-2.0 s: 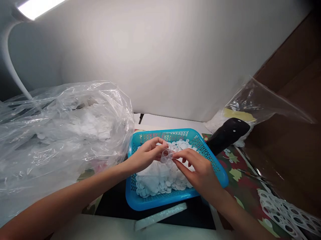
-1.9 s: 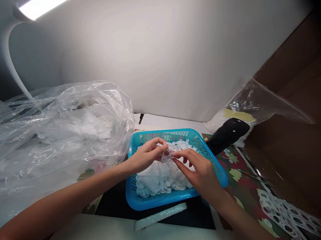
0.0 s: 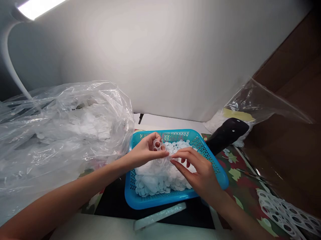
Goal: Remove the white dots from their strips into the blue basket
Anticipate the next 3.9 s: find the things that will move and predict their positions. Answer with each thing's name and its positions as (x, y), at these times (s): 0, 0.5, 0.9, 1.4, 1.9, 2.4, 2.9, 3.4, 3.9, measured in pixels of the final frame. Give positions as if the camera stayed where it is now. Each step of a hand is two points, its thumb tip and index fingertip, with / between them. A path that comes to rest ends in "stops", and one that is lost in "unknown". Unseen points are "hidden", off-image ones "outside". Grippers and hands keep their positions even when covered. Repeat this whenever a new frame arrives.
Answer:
translucent white dot strip: (160, 152) (161, 154) (162, 154) (166, 153) (170, 154) (174, 155) (173, 154) (171, 152) (170, 151)
left hand: (171, 153)/(158, 144) (171, 160)/(160, 146) (171, 158)/(160, 146) (171, 157)/(162, 147) (173, 154)/(171, 145) (169, 151)/(168, 154) (167, 145)/(161, 150) (166, 141)/(164, 145) (168, 141)/(169, 145)
right hand: (176, 162)/(172, 160) (177, 164)/(172, 163) (176, 163)/(171, 164) (174, 165)/(178, 148) (176, 161)/(178, 165) (184, 159)/(184, 160) (189, 153)/(190, 160) (186, 150)/(186, 151) (187, 148)/(187, 149)

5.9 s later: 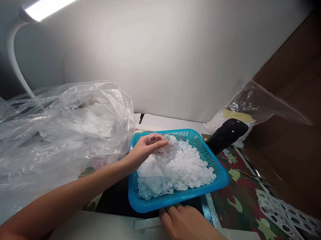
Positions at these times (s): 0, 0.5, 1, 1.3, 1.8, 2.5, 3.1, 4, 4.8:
translucent white dot strip: (163, 148) (164, 155) (164, 156) (164, 158) (166, 162) (165, 156) (165, 155) (166, 161) (168, 148)
craft knife with white wrapped handle: (156, 221) (179, 231) (227, 150) (215, 155) (197, 162) (222, 156) (221, 161) (191, 164) (230, 155)
left hand: (168, 141)/(164, 146) (172, 154)/(170, 141) (172, 161)/(177, 149) (173, 165)/(179, 149) (174, 169)/(184, 152) (175, 162)/(179, 151) (173, 160)/(179, 147) (170, 163)/(181, 152) (172, 154)/(172, 135)
right hand: (163, 222)/(164, 218) (197, 232)/outside (200, 157)/(194, 152) (192, 162)/(186, 156) (185, 165)/(177, 164) (198, 163)/(189, 159) (193, 164)/(185, 159) (181, 168)/(173, 167) (198, 156)/(194, 153)

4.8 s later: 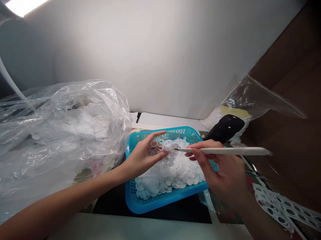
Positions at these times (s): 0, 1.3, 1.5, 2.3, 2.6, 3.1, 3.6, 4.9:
translucent white dot strip: (165, 147) (170, 153) (172, 153) (172, 154) (168, 154) (164, 154) (165, 158) (165, 159)
craft knife with white wrapped handle: (226, 151) (184, 148) (191, 142) (190, 143) (220, 138) (230, 163) (214, 176) (206, 175)
left hand: (168, 152)/(168, 133) (164, 148)/(177, 139) (172, 161)/(176, 133) (170, 155)/(178, 150) (173, 161)/(177, 147) (172, 163)/(178, 146) (170, 163)/(180, 151) (171, 165)/(182, 151)
right hand: (194, 154)/(190, 150) (179, 153)/(178, 155) (182, 147)/(185, 154) (183, 144)/(189, 153) (214, 136)/(197, 150) (196, 162)/(188, 157) (186, 167)/(177, 165) (185, 169)/(175, 167)

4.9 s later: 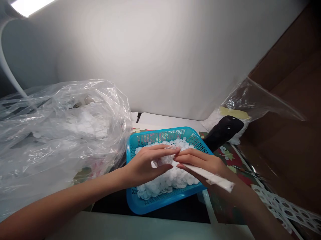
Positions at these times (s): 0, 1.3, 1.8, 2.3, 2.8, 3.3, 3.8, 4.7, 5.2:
craft knife with white wrapped handle: (206, 175) (225, 170) (207, 178) (192, 184) (218, 137) (218, 141) (221, 162) (197, 166) (200, 164)
left hand: (171, 165)/(182, 151) (168, 165)/(180, 143) (166, 167)/(178, 140) (168, 168)/(178, 141) (169, 165)/(179, 144) (170, 161)/(175, 136) (169, 165)/(175, 132) (167, 170)/(183, 140) (167, 167)/(182, 139)
right hand: (184, 169)/(175, 166) (194, 168)/(184, 167) (187, 176)/(178, 178) (179, 175)/(171, 177) (203, 142)/(198, 152) (204, 143)/(197, 155) (188, 164)/(182, 164) (178, 170)/(173, 175) (180, 165)/(174, 168)

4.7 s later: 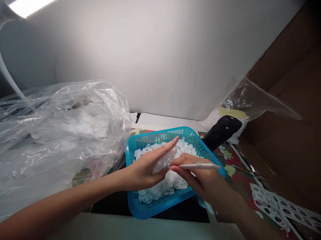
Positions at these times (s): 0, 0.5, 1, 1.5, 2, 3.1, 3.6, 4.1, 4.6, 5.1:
translucent white dot strip: (165, 159) (165, 157) (162, 156) (159, 151) (161, 150) (160, 153) (162, 153) (161, 150) (162, 147) (161, 151)
craft knife with white wrapped handle: (196, 166) (199, 164) (210, 151) (222, 160) (209, 161) (189, 160) (199, 153) (175, 188) (152, 222) (179, 224)
left hand: (166, 171)/(182, 140) (166, 167)/(181, 139) (168, 158)/(177, 144) (165, 152)/(168, 144) (165, 156)/(166, 143) (163, 160)/(170, 146) (165, 161)/(170, 147) (168, 154)/(166, 145) (169, 155)/(168, 141) (169, 161)/(166, 130)
right hand: (177, 170)/(172, 175) (178, 165)/(173, 169) (186, 155)/(181, 159) (190, 158)/(184, 159) (182, 160)/(177, 160) (172, 161)/(169, 166) (179, 156)/(179, 166) unknown

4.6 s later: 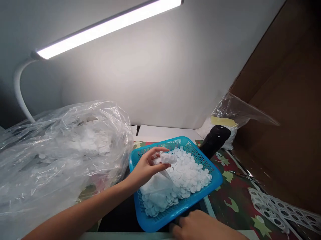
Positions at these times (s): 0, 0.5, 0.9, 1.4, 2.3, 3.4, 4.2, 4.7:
translucent white dot strip: (165, 159) (164, 162) (170, 162) (169, 165) (163, 160) (162, 157) (162, 163) (161, 165)
craft knife with white wrapped handle: (160, 236) (186, 236) stops
left hand: (171, 166)/(170, 152) (172, 172)/(167, 142) (171, 160)/(170, 154) (173, 162)/(172, 167) (166, 152)/(164, 160) (162, 147)/(159, 154) (164, 154)/(161, 163) (163, 158)/(159, 166)
right hand: outside (175, 161)/(172, 166) (183, 160)/(183, 167) (175, 154)/(175, 156) (166, 158)/(167, 162) (169, 159)/(173, 163) (169, 153)/(171, 160) (167, 158)/(165, 164)

